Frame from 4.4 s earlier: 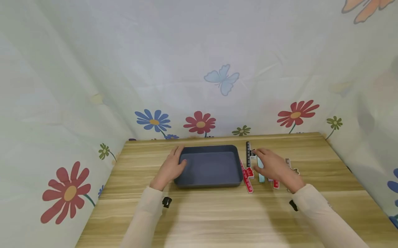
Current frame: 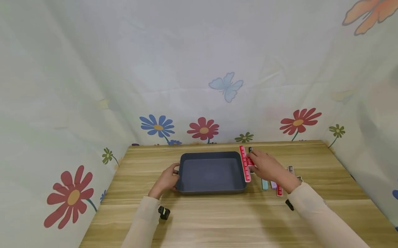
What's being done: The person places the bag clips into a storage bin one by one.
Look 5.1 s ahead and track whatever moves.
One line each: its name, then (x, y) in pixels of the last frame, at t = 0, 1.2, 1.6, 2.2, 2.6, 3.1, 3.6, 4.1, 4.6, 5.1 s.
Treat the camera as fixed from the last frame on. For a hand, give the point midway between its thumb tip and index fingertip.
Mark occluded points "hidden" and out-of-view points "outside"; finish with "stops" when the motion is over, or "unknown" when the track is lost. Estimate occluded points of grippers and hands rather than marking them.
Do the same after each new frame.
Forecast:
red bag clip with white edging: (246, 164) (225, 162) (218, 164) (207, 166) (200, 168) (197, 170) (194, 173) (194, 176) stops
right hand: (242, 161) (222, 160) (215, 161) (205, 163) (198, 165) (196, 167) (193, 170) stops

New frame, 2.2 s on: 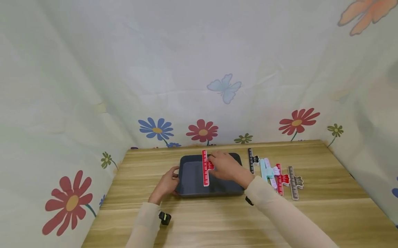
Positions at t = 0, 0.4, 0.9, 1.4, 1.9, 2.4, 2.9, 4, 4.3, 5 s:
red bag clip with white edging: (206, 168) (200, 170) (197, 172) (194, 176) (194, 178) stops
right hand: (204, 165) (198, 168) (195, 170) (193, 173) (193, 176) (191, 176) (191, 175) (204, 167) (209, 166) (228, 163)

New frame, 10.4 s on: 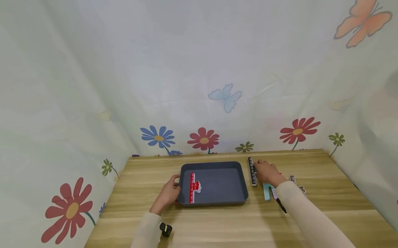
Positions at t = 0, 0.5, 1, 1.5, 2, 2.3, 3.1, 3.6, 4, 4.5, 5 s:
black bag clip with white edging: (253, 172) (255, 168) (255, 168) (251, 168) (245, 167) (241, 168) (230, 170) (224, 172) (219, 174) (215, 175) (212, 180)
right hand: (249, 168) (251, 164) (250, 165) (247, 164) (242, 163) (237, 165) (227, 166) (221, 168) (216, 170) (213, 172) (209, 176)

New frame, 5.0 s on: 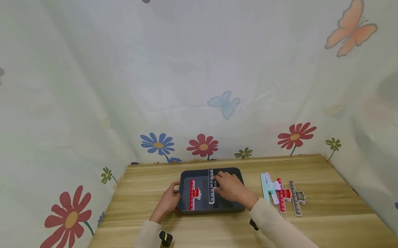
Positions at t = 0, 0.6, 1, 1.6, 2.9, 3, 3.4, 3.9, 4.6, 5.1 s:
black bag clip with white edging: (212, 186) (210, 188) (208, 189) (208, 193) (204, 193) stops
right hand: (209, 182) (207, 184) (206, 186) (205, 189) (202, 191) (202, 190) (201, 187) (204, 187) (214, 183) (225, 182)

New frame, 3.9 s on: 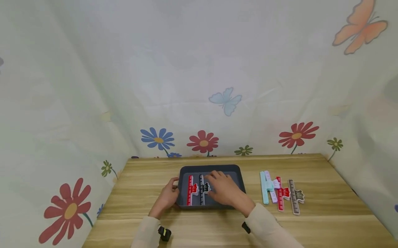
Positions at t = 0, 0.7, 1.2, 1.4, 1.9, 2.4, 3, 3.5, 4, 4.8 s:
right hand: (202, 183) (213, 180) (224, 179) (229, 179) (242, 177) (251, 178) (258, 182) stops

